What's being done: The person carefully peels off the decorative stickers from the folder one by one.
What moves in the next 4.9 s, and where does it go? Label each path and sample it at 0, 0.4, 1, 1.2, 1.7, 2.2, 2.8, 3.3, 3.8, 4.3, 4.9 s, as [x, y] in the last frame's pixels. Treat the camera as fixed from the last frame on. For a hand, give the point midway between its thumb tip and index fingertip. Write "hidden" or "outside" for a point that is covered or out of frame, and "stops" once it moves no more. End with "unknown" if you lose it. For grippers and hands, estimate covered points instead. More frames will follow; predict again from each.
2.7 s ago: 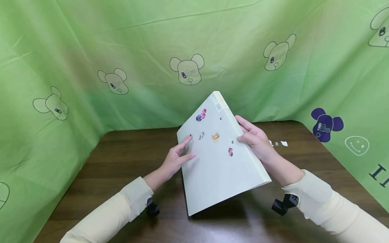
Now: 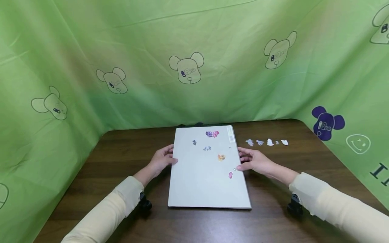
left hand: [187, 152] [186, 154] [186, 156] [187, 157] [187, 160] [188, 161] [194, 167] stops
right hand: [247, 158] [245, 160] [244, 161] [244, 162] [244, 162] [244, 160] [238, 169] [237, 177] stops

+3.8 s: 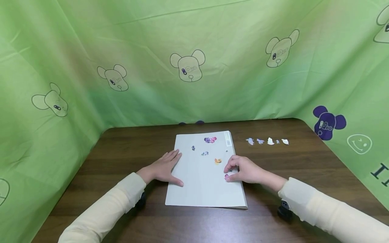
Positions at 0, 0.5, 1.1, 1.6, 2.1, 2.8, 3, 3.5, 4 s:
small pink sticker: [227, 176] [226, 176] [226, 176] [227, 175] [226, 170] [235, 159] [240, 156] [250, 151] [252, 150]
right hand: [236, 177] [235, 178] [236, 178] [236, 177] [236, 170] [244, 160] [250, 154] [259, 150] [262, 149]

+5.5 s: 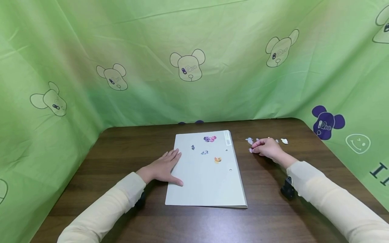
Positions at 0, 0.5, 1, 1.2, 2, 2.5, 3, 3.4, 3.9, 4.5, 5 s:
orange sticker: [218, 159] [218, 159] [218, 159] [218, 159] [218, 159] [217, 161] [217, 162] [217, 162] [216, 159] [217, 154] [225, 151]
right hand: [262, 150] [262, 147] [251, 145] [243, 148] [228, 158] [226, 160] [226, 162] [226, 163] [226, 159] [228, 154] [237, 151]

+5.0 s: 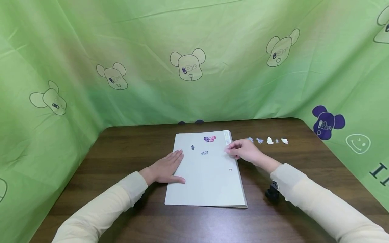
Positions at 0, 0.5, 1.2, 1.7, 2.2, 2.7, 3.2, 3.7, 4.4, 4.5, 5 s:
orange sticker: [226, 151] [241, 145] [261, 149] stops
right hand: [237, 151] [253, 147] [271, 148] [272, 151] [272, 152] [272, 152] [272, 152] [273, 152] [259, 146] [255, 145] [232, 144]

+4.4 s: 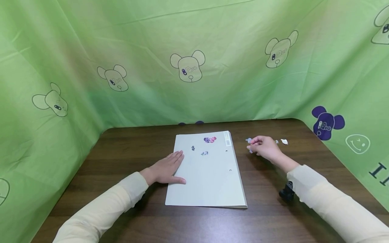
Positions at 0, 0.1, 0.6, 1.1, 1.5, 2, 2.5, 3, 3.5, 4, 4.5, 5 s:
pale blue sticker: [205, 153] [205, 153] [205, 153] [205, 153] [205, 153] [205, 154] [205, 154] [205, 155] [205, 154] [205, 151] [207, 149] [215, 149]
right hand: [259, 146] [254, 145] [232, 145] [219, 150] [217, 153] [215, 154] [215, 155] [216, 155] [216, 154] [217, 151] [219, 149] [226, 148]

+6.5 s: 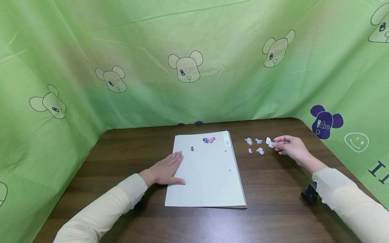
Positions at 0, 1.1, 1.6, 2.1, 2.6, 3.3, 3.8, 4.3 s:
pale blue sticker: [270, 145] [272, 150] [270, 151] [270, 152] [270, 152] [269, 153] hidden hidden
right hand: [283, 143] [284, 150] [282, 151] [282, 152] [282, 149] [258, 139] [236, 136] [224, 136]

